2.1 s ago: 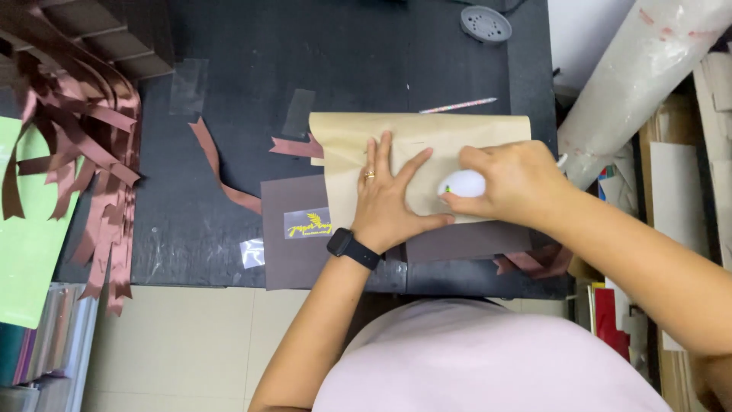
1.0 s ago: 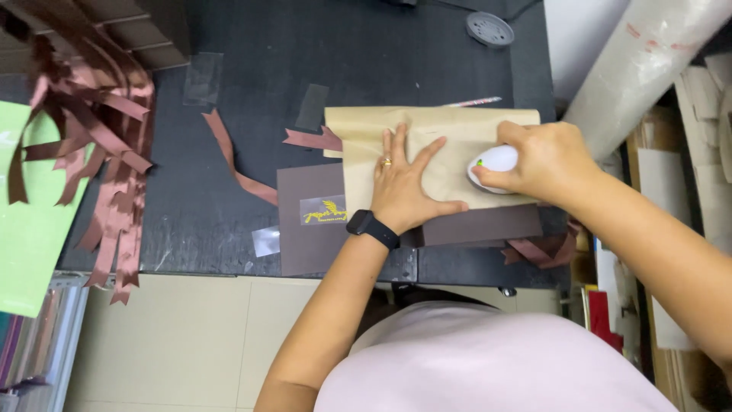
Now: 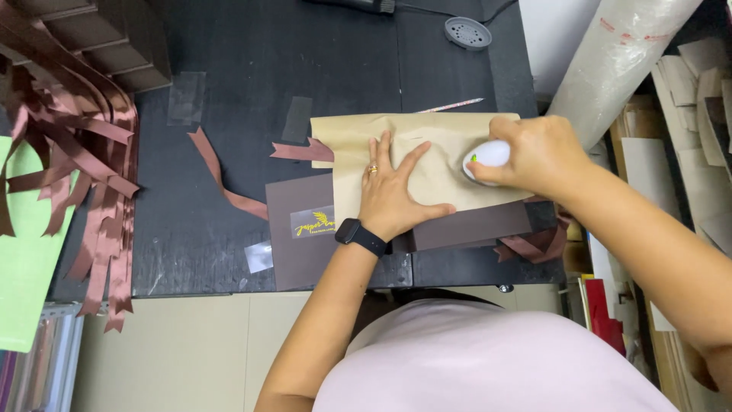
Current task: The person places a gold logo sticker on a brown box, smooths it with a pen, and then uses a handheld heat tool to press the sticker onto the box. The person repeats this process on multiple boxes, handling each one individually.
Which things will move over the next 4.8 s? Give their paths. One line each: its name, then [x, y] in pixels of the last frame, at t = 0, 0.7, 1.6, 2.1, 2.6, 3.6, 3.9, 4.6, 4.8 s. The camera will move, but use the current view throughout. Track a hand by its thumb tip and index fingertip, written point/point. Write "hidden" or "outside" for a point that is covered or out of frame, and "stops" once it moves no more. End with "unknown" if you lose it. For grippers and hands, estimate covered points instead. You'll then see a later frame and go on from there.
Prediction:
white and teal mini heat press: [494, 160] [481, 159] [464, 164] [479, 157] [485, 159] [465, 173] [472, 168] [517, 134] [507, 162]
left hand: [459, 218]/[431, 146] [459, 217]/[429, 144] [457, 218]/[427, 144] [453, 221]/[427, 143] [452, 221]/[427, 144] [450, 218]/[426, 144] [450, 219]/[425, 144] [450, 213]/[428, 151] [458, 209]/[445, 151]
right hand: [473, 171]/[505, 148] [463, 170]/[487, 144] [446, 179]/[467, 154] [456, 172]/[479, 147] [464, 173]/[489, 149] [443, 184]/[462, 155] [452, 183]/[471, 156] [495, 144]/[520, 124] [488, 170]/[510, 148]

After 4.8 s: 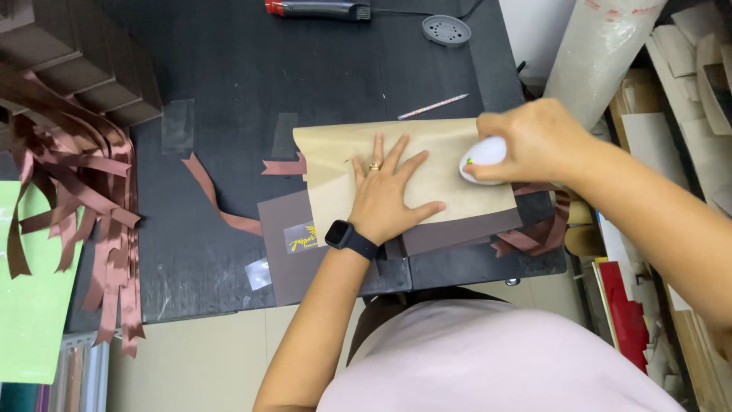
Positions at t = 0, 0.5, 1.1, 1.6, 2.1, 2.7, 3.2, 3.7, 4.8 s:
white and teal mini heat press: [489, 157] [499, 163] [447, 176] [445, 161] [445, 164] [468, 150] [479, 165] [492, 164] hidden
folded tan paper sheet: [407, 172] [409, 171] [408, 174] [405, 172] [408, 172] [409, 173] [410, 172] [412, 174] [380, 93]
left hand: [445, 209]/[427, 153] [444, 213]/[428, 155] [441, 222]/[418, 150] [439, 225]/[417, 151] [440, 224]/[418, 151] [441, 226]/[416, 149] [442, 226]/[416, 148] [427, 239]/[412, 161] [380, 113]/[364, 88]
right hand: [470, 167]/[491, 143] [478, 174]/[498, 146] [432, 190]/[444, 163] [435, 183]/[448, 155] [433, 183]/[443, 154] [447, 164]/[470, 139] [457, 174]/[477, 150] [473, 174]/[495, 149] unknown

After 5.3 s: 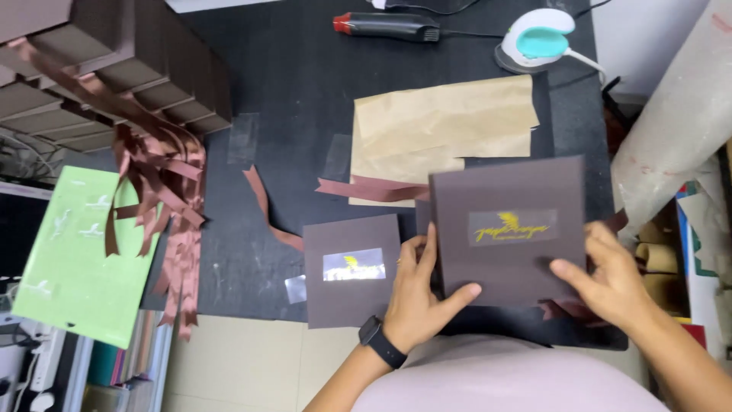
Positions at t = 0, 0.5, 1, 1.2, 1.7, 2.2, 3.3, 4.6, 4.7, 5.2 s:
brown gift box with gold logo: [510, 232] [323, 58] [296, 65] stops
brown gift box with gold logo: [422, 217] [422, 217] [477, 246] [477, 246] [475, 245] stops
clear plastic film piece: [339, 154] [339, 154] [339, 154] [339, 154] [351, 152] [251, 134] stops
brown satin ribbon: [473, 256] [473, 256] [473, 256] [473, 256] [473, 256] [473, 256] [493, 285] [517, 304] stops
left hand: [474, 287]/[429, 221] [303, 86]/[275, 77] [299, 112]/[278, 103] [321, 163]/[324, 142] [342, 174]/[355, 128] [254, 145]/[256, 125] [408, 267]/[397, 247] [473, 319]/[451, 306] [471, 317]/[451, 305] [467, 312]/[450, 301]
right hand: [553, 262]/[551, 242] [545, 184]/[550, 141] [523, 248]/[518, 230] [525, 253]/[519, 235] [523, 254]/[517, 232] [555, 267]/[554, 240] [577, 304]/[586, 301] [507, 250]/[502, 215] [506, 251]/[501, 214] [507, 243]/[502, 226]

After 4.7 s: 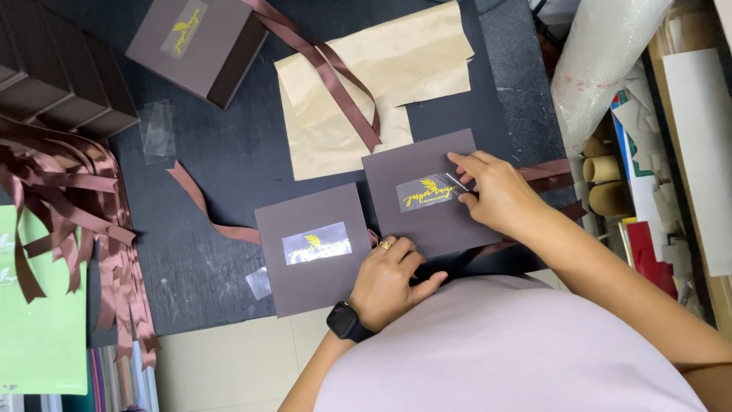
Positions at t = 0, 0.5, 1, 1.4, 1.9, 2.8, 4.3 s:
left hand: [441, 273]/[419, 266] [437, 270]/[418, 263] [437, 263]/[419, 254] [455, 252]/[441, 210] [458, 255]/[446, 208] [454, 236]/[449, 185] [453, 186]/[454, 177]
right hand: [464, 198]/[452, 160] [464, 189]/[455, 173] [463, 187]/[454, 179] [460, 184]/[454, 177] [460, 185]/[455, 175] [456, 195]/[454, 202] [462, 201]/[462, 194]

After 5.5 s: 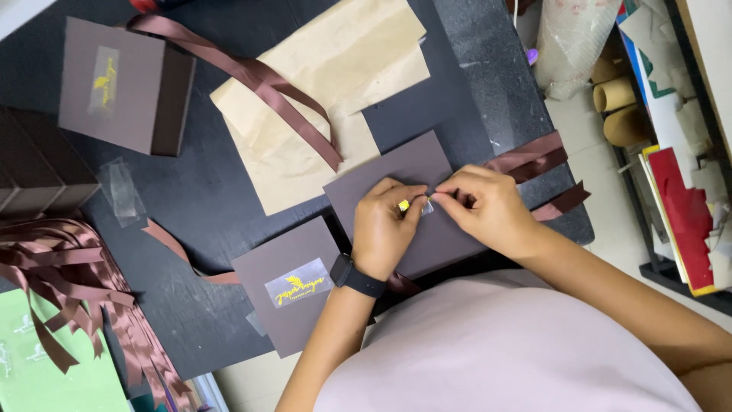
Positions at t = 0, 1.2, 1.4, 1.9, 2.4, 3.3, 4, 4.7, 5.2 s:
pink patterned craft pen: hidden [420, 89] [410, 90] [492, 107] [510, 204] [500, 213] stops
right hand: [439, 197]/[438, 195] [426, 96]/[423, 77] [434, 91]/[415, 79] [492, 140]/[489, 135] [454, 197]/[450, 201] [442, 203]/[445, 207] stops

